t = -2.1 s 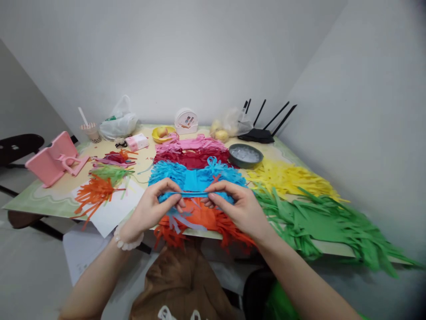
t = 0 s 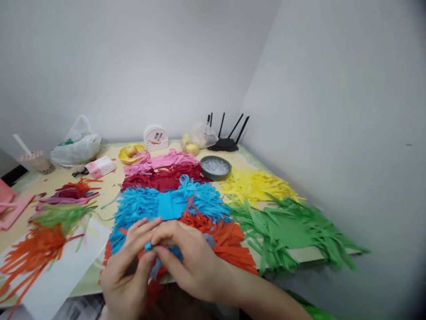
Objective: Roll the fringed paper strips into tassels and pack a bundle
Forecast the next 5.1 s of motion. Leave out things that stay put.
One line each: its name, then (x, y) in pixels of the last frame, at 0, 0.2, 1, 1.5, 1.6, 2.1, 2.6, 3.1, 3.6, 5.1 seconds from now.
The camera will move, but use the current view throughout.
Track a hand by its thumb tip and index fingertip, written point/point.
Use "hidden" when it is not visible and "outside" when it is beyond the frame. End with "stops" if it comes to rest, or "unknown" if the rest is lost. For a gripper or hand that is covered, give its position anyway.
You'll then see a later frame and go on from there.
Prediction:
blue fringed paper strip: (157, 254) (141, 243) (150, 255) (156, 264) (154, 273) (150, 284) (157, 280) (157, 291) (147, 296) (27, 266)
small clear plastic ring: hidden hidden hidden (156, 242) (152, 248) (143, 265) (141, 262) (141, 268) (121, 276) hidden
left hand: (151, 249)/(159, 235) (119, 232)/(126, 226) unknown
right hand: (154, 254)/(144, 251) (189, 175)/(186, 173) (207, 158)/(208, 159) (158, 242)/(161, 238) (154, 248)/(157, 243) (141, 269)/(145, 261) (134, 273)/(140, 264) (139, 269)/(144, 271) (125, 276)/(126, 277) (180, 177)/(180, 175)

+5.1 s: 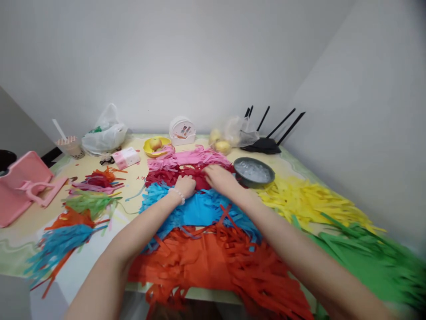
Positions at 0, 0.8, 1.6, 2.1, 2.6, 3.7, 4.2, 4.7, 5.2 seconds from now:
dark red fringed paper strip: (198, 178) (198, 179) (200, 177) (192, 172) hidden (201, 261) (206, 300) outside (211, 291)
left hand: (197, 191)/(195, 184) (197, 186)/(194, 183) (198, 183)/(194, 178) (187, 165)/(185, 162) unknown
right hand: (210, 176)/(209, 174) (205, 183)/(208, 182) (202, 177)/(204, 178) (188, 192)/(189, 184) (194, 171)/(195, 169) (241, 276)/(207, 257) (255, 292)/(235, 302) (280, 314)/outside (240, 312)/(218, 265)

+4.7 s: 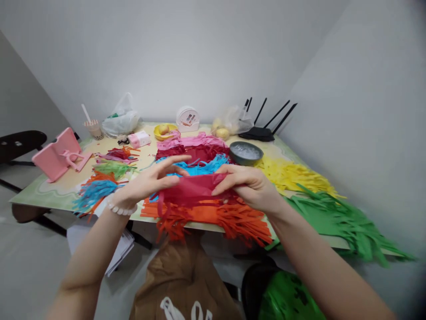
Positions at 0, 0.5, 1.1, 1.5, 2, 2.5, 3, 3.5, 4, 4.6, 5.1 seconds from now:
dark red fringed paper strip: (194, 188) (200, 187) (201, 183) (199, 182) (195, 179) (201, 178) (195, 182) (199, 184) (198, 185) (204, 185) (202, 185)
left hand: (182, 184)/(192, 170) (191, 190)/(184, 194) (181, 181)/(186, 185) (179, 185)/(185, 190) (181, 179)/(183, 180) (182, 180)/(188, 180) (182, 184)/(186, 178) (187, 185)/(190, 184) (187, 187)/(189, 188) (196, 188)/(202, 191) (197, 180)/(205, 177)
right hand: (232, 187)/(213, 197) (213, 190)/(205, 176) (222, 184)/(218, 187) (220, 184)/(214, 188) (213, 183)/(208, 181) (214, 180)/(214, 183) (211, 184)/(207, 182) (211, 185)/(205, 183) (214, 188)/(207, 190) (218, 192)/(204, 186) (206, 180)/(202, 187)

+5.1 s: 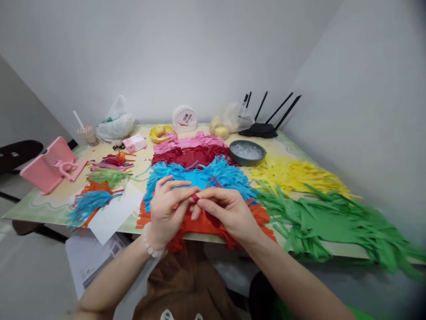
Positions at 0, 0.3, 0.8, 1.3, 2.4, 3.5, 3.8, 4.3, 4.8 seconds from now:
dark red fringed paper strip: (194, 203) (195, 194) (149, 200) (155, 207) (175, 240) (175, 230) (172, 228) (169, 230) (154, 246)
small clear plastic ring: hidden hidden hidden hidden (179, 208) (175, 202) (172, 204) (171, 204) hidden
left hand: (189, 194)/(198, 191) (192, 181)/(199, 175) (139, 159)/(142, 163) (153, 170)/(153, 168) (174, 210)/(177, 212) (171, 210)/(170, 212) (168, 210)/(169, 209) (168, 211)/(168, 212) (147, 232)/(155, 236)
right hand: (197, 199)/(194, 205) (192, 178)/(195, 180) (244, 142)/(245, 140) (239, 138)/(240, 136) (182, 208)/(180, 207) (179, 200)/(176, 205) (174, 204)/(172, 206) (172, 203)/(172, 210) (145, 222)/(146, 231)

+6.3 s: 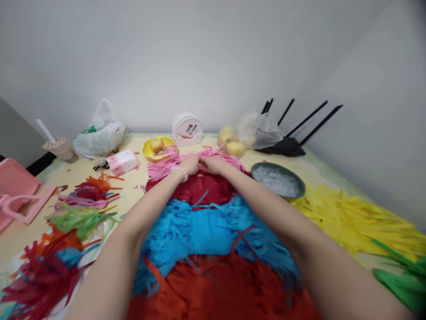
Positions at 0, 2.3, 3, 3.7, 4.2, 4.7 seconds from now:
pink fringed paper strip: (200, 161) hidden (133, 195) hidden hidden hidden

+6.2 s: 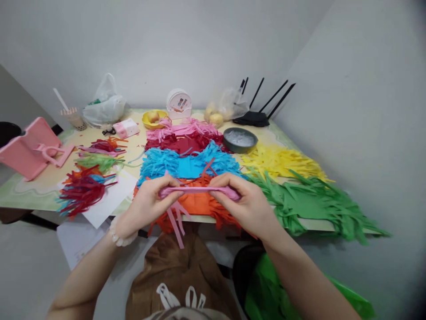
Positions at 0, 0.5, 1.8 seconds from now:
pink fringed paper strip: (196, 189) (198, 188) (190, 196)
left hand: (181, 192)/(179, 193) (179, 190)/(185, 193) (176, 197)/(186, 201)
right hand: (212, 190)/(210, 193) (214, 188)/(210, 193) (211, 196)/(198, 201)

